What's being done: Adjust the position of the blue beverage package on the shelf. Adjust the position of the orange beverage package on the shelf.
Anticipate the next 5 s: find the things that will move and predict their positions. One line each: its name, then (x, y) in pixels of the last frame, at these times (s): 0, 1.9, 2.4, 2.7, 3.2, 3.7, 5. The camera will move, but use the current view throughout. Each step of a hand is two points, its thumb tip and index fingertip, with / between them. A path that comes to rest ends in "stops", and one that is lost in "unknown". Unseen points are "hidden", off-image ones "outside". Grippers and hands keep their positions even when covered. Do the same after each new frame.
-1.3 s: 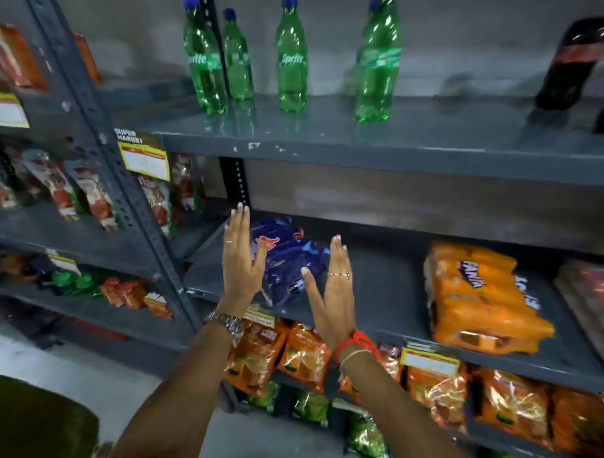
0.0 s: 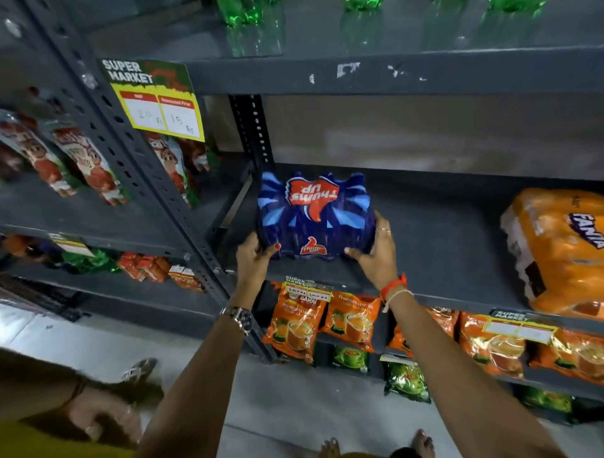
orange Fanta bottle pack: (562, 250) (562, 250) (562, 250) (552, 243) (539, 233) (517, 218) (509, 217)
left hand: (277, 247)/(270, 241) (271, 205)/(266, 204) (323, 180)/(293, 162) (467, 180)/(436, 150) (554, 203)/(525, 200) (518, 250)/(488, 221) (470, 204)/(450, 201)
right hand: (343, 248)/(366, 214) (355, 209)/(369, 209) (498, 214)/(547, 216) unknown

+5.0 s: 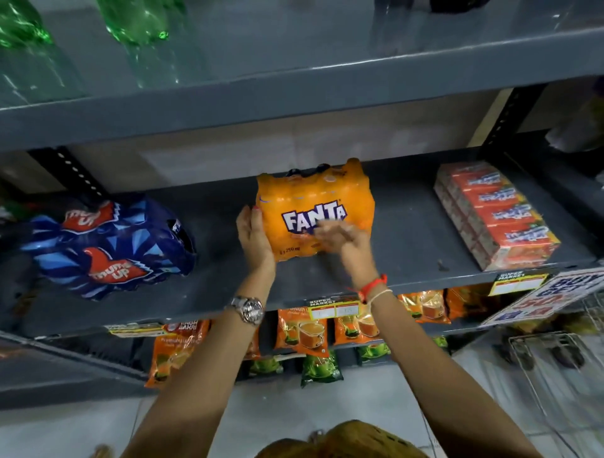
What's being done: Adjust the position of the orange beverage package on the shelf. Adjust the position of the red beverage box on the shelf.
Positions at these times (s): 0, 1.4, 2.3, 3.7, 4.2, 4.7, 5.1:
red Maaza juice carton pack: (494, 214) (479, 210) (445, 209) (460, 203) (460, 203) (492, 219) (501, 230)
left hand: (257, 211)/(252, 209) (446, 185)/(426, 162) (431, 232)/(422, 223) (487, 172)/(477, 164) (447, 189)/(435, 200) (479, 218)/(476, 224) (487, 233)/(484, 233)
right hand: (325, 233)/(318, 229) (504, 238)/(517, 246) (531, 230)/(542, 185) (452, 243)/(445, 217) (552, 190)/(544, 194) (587, 212)/(580, 212) (602, 230)/(588, 229)

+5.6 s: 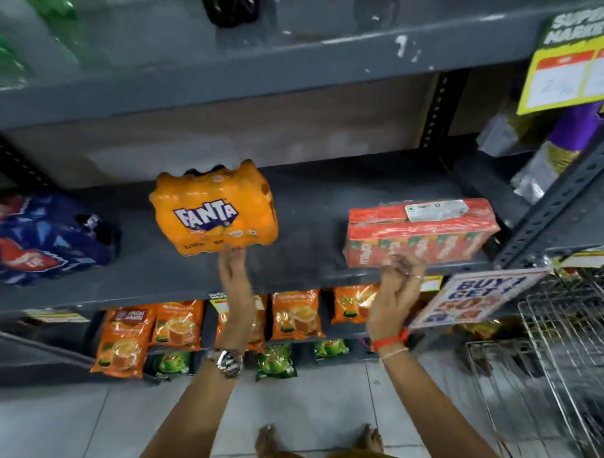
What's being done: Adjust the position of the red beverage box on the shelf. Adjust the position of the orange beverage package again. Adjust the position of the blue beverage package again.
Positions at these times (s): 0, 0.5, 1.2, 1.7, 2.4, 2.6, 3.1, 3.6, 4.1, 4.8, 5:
blue Thums Up bottle pack: (47, 238) (47, 238) (47, 238) (47, 238) (47, 238) (47, 238) (42, 238) (31, 256) (25, 260) (27, 258) (23, 261)
orange Fanta bottle pack: (214, 210) (213, 209) (219, 226) (212, 238) (231, 235) stops
left hand: (238, 247)/(226, 238) (140, 166)/(156, 175) (146, 203)/(176, 206) (140, 215)/(174, 217) outside outside outside outside outside outside outside
right hand: (388, 258)/(391, 248) (247, 161)/(260, 162) (246, 188)/(249, 194) (245, 197)/(245, 202) (146, 209)/(145, 191) (57, 192)/(72, 180) (52, 205)/(52, 215) (49, 226)/(63, 227) (49, 229)/(67, 230) (56, 227)/(72, 227) (55, 230)/(73, 230)

